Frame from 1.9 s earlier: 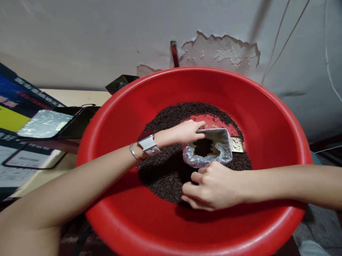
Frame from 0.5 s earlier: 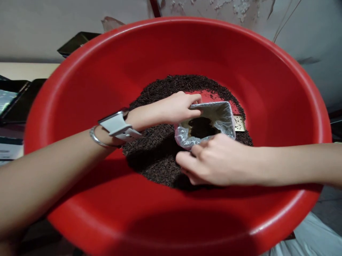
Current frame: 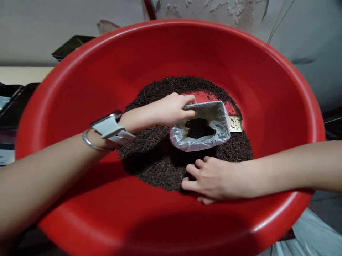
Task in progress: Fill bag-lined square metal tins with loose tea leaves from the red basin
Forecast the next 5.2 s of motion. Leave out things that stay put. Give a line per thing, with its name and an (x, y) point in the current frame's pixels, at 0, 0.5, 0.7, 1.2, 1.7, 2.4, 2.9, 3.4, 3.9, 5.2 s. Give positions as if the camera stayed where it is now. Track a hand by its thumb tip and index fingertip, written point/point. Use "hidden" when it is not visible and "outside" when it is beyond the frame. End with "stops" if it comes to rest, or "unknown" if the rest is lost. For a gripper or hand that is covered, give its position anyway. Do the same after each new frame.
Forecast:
bag-lined square metal tin: (200, 127) (199, 127) (195, 123) (186, 119) (192, 116) stops
left hand: (195, 114)/(193, 112) (192, 113)/(195, 110) (183, 109)/(189, 109) (183, 99)/(186, 99) (185, 101)/(188, 98) stops
right hand: (194, 194)/(185, 179) (197, 188)/(189, 171) (193, 184)/(192, 172) (182, 121)/(181, 108) (195, 184)/(187, 170) (179, 161)/(165, 154) (199, 184)/(194, 170) (183, 164)/(174, 152) (206, 190)/(195, 171) (199, 175)/(190, 165)

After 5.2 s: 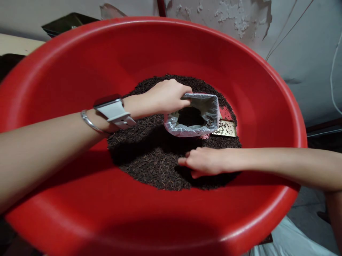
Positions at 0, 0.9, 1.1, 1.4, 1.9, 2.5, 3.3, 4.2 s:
right hand: (192, 176)/(183, 165) (202, 177)/(195, 163) (200, 189)/(193, 163) (200, 194)/(188, 168) (183, 129)/(178, 120) (180, 189)/(169, 183) (172, 151)/(171, 141) (183, 195)/(183, 180)

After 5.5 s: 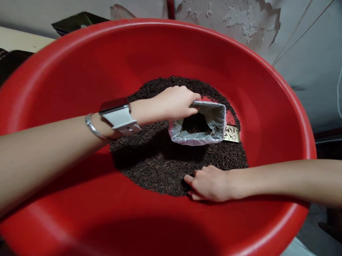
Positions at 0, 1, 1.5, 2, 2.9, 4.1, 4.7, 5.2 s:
right hand: (186, 193)/(187, 181) (193, 191)/(192, 168) (183, 194)/(182, 182) (185, 192)/(177, 172) (180, 144)/(175, 133) (182, 157)/(172, 152) (188, 204)/(188, 189) (188, 136)/(181, 132)

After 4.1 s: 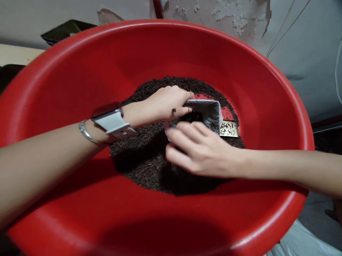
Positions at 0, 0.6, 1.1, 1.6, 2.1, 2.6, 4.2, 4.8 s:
right hand: (178, 155)/(168, 152) (190, 201)/(189, 186) (183, 135)/(176, 131) (189, 196)/(187, 174) (174, 151)/(172, 141) (191, 189)/(181, 163) unknown

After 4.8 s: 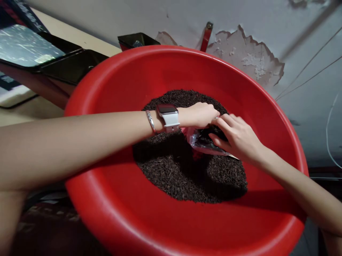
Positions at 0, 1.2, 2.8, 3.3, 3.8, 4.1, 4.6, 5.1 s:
right hand: (210, 135)/(209, 132) (186, 186)/(188, 179) (193, 175)/(198, 175) (205, 138)/(210, 128) (204, 180)/(211, 171) (201, 196)/(204, 177) (192, 189)/(185, 170) (212, 136)/(205, 131)

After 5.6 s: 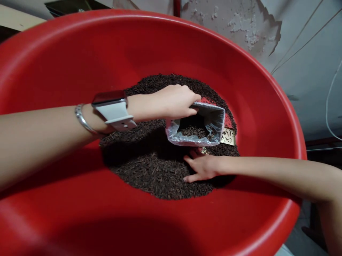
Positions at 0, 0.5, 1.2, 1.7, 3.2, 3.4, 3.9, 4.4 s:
right hand: (184, 182)/(182, 158) (176, 171)/(171, 159) (193, 188)/(180, 163) (180, 148)/(172, 135) (175, 141)/(174, 124) (179, 198)/(165, 177) (183, 197)/(178, 178) (181, 143)/(166, 135)

